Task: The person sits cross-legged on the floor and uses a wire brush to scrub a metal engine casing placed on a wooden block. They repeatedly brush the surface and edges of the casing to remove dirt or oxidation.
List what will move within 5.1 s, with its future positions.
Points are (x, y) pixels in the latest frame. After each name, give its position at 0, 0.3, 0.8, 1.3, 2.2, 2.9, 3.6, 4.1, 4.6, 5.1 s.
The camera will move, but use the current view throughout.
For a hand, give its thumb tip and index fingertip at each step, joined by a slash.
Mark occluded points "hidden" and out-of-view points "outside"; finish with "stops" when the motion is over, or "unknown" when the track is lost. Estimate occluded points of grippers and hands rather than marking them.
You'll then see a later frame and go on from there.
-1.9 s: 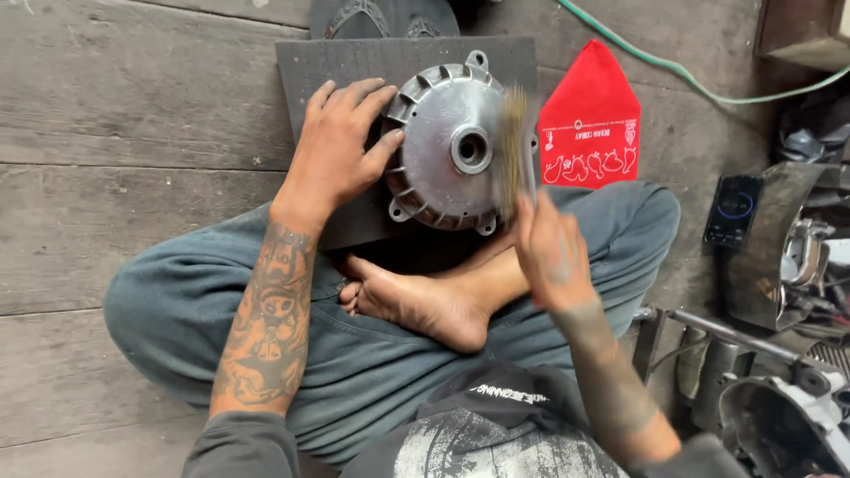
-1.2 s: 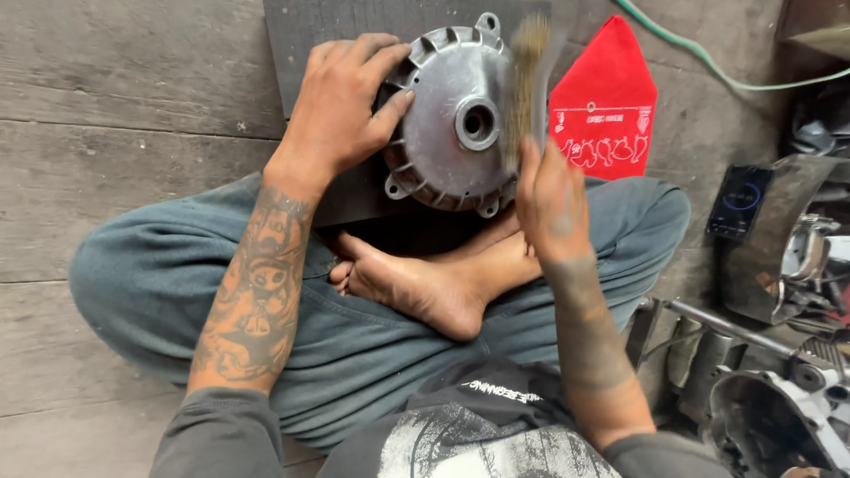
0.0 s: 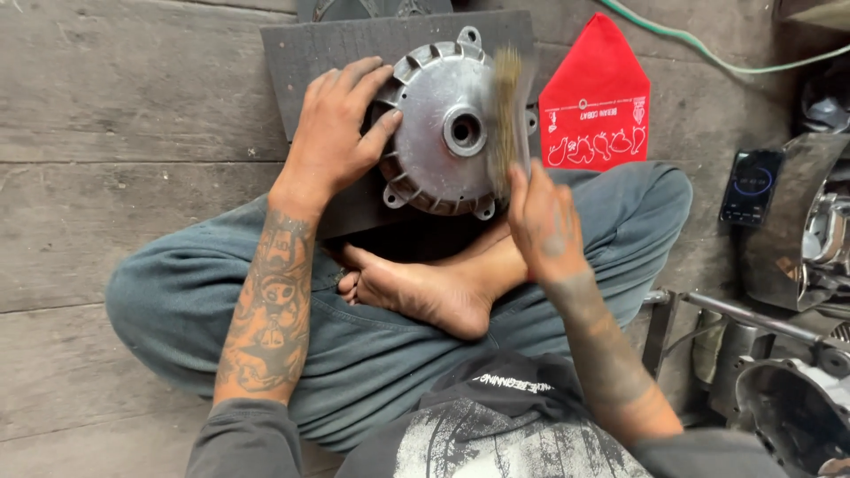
round finned metal casing: (449, 127) (447, 133) (453, 135) (471, 135) (465, 144) (455, 148) (472, 135) (465, 134) (464, 140) (464, 143)
brass wire brush with grey handle: (511, 135) (506, 94) (504, 96) (639, 127) (576, 185) (530, 163) (503, 151) (481, 101) (477, 77) (504, 32)
left hand: (397, 117)/(393, 71) (398, 117)/(393, 73) (405, 111)/(396, 73) (434, 154)/(405, 90) (472, 179)/(399, 117) (453, 182)/(358, 160) (444, 119)/(417, 77) (438, 120)/(415, 78) (416, 112)/(416, 78) (415, 119)/(415, 83)
right hand: (512, 177)/(528, 173) (508, 137)/(517, 151) (508, 135)/(515, 148) (637, 151)/(618, 180) (584, 217)/(570, 234) (530, 212)/(532, 232) (522, 189)/(514, 198) (504, 152)/(504, 166) (500, 130)/(504, 143) (518, 91)/(527, 103)

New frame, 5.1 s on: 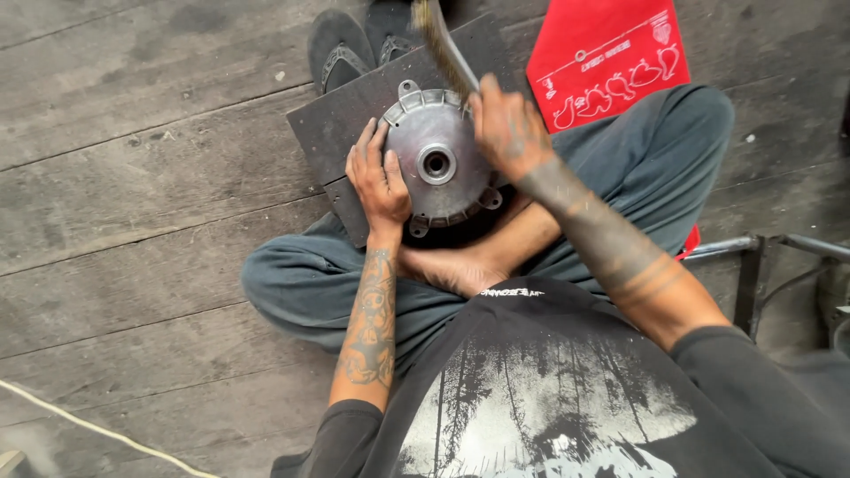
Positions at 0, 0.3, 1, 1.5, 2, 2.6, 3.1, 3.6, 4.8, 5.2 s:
brass wire brush with grey handle: (450, 56) (513, 65) (503, 154) (467, 30) (470, 103) (489, 165) (484, 130) (444, 67) (488, 112) (457, 99)
left hand: (389, 154)/(385, 125) (389, 156)/(385, 127) (389, 155)/(387, 125) (390, 158)/(385, 127) (389, 153)/(388, 125) (389, 151)/(386, 125) (390, 150)/(390, 120) (426, 164)/(383, 133) (458, 210)/(406, 181) (448, 222)/(405, 181)
right hand: (475, 102)/(490, 106) (531, 112)/(543, 126) (524, 186)/(530, 183) (489, 75)/(501, 90) (494, 144)/(504, 150) (514, 193)/(525, 196) (507, 171)/(522, 175) (474, 108)/(483, 113) (510, 152)/(518, 153) (482, 134)/(496, 142)

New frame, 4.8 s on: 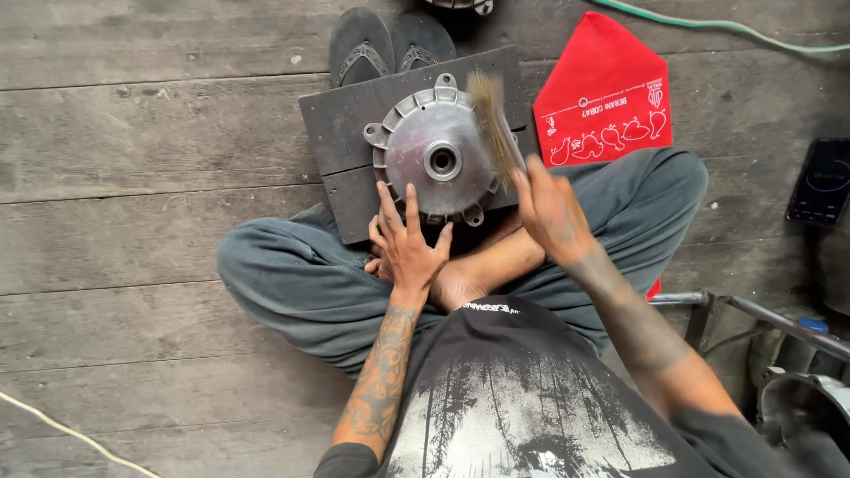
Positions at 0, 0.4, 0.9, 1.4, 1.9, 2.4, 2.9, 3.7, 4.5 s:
brass wire brush with grey handle: (501, 134) (472, 117) (491, 192) (491, 133) (455, 53) (461, 117) (496, 176) (490, 186) (499, 201)
left hand: (452, 223)/(409, 186) (440, 232)/(408, 185) (429, 235)/(403, 183) stops
right hand: (516, 176)/(521, 178) (490, 154)/(501, 164) (510, 215)/(521, 224) (510, 173)/(519, 182) (474, 94)/(483, 105) (481, 158)/(487, 162) (516, 211)/(525, 220) (513, 215)/(522, 224) (522, 227)/(534, 238)

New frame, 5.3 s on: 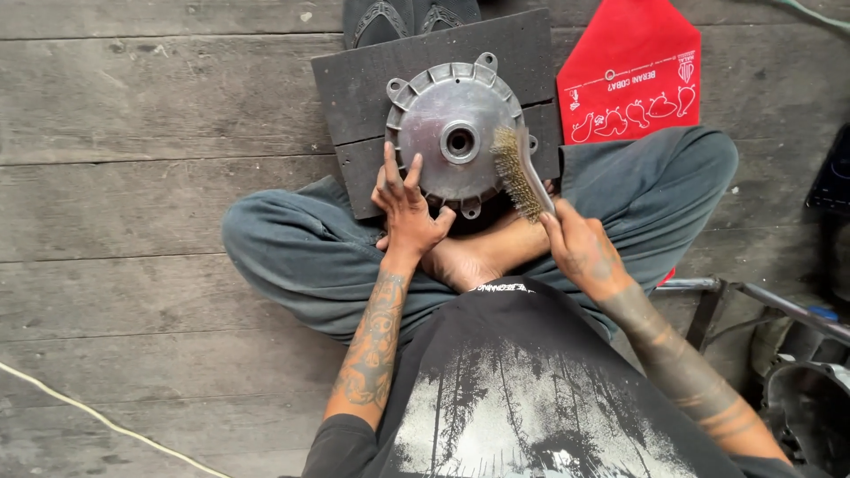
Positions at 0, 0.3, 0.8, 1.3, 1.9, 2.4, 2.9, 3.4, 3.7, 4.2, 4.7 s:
brass wire brush with grey handle: (525, 179) (468, 41) (534, 179) (459, 27) (470, 48) (529, 171) (454, 10) (511, 131) (453, 20) (504, 128) (517, 113)
right hand: (545, 208)/(552, 222) (490, 83)/(500, 97) (549, 209)/(555, 226) (478, 72)/(484, 90) (493, 95)/(505, 108) (547, 205)/(566, 216) (473, 38)/(486, 52) (527, 162)/(536, 174) (472, 50)/(483, 64) (527, 163)/(539, 175) (534, 156)/(551, 172)

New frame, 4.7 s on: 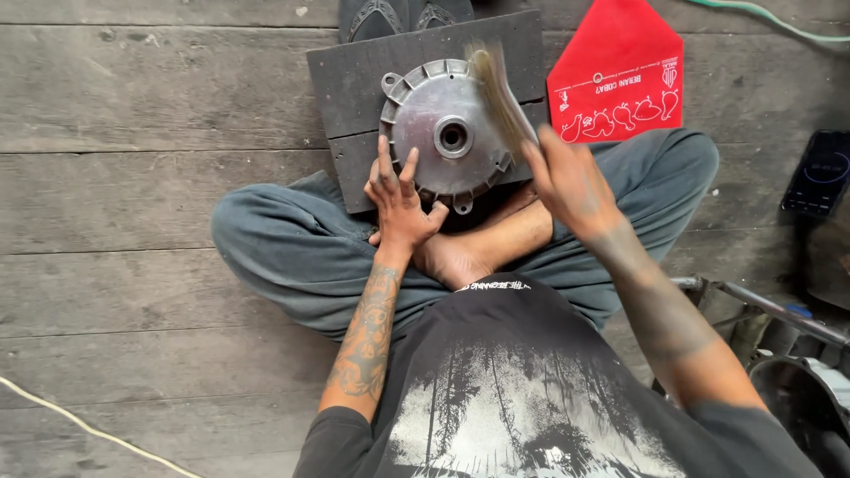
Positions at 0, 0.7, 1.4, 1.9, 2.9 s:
brass wire brush with grey handle: (507, 106) (483, 41) (440, 12) (482, 110) (434, 18)
right hand: (525, 148)/(540, 165) (506, 94)/(520, 104) (469, 52)/(485, 61) (503, 145)/(511, 153) (459, 61)/(472, 66)

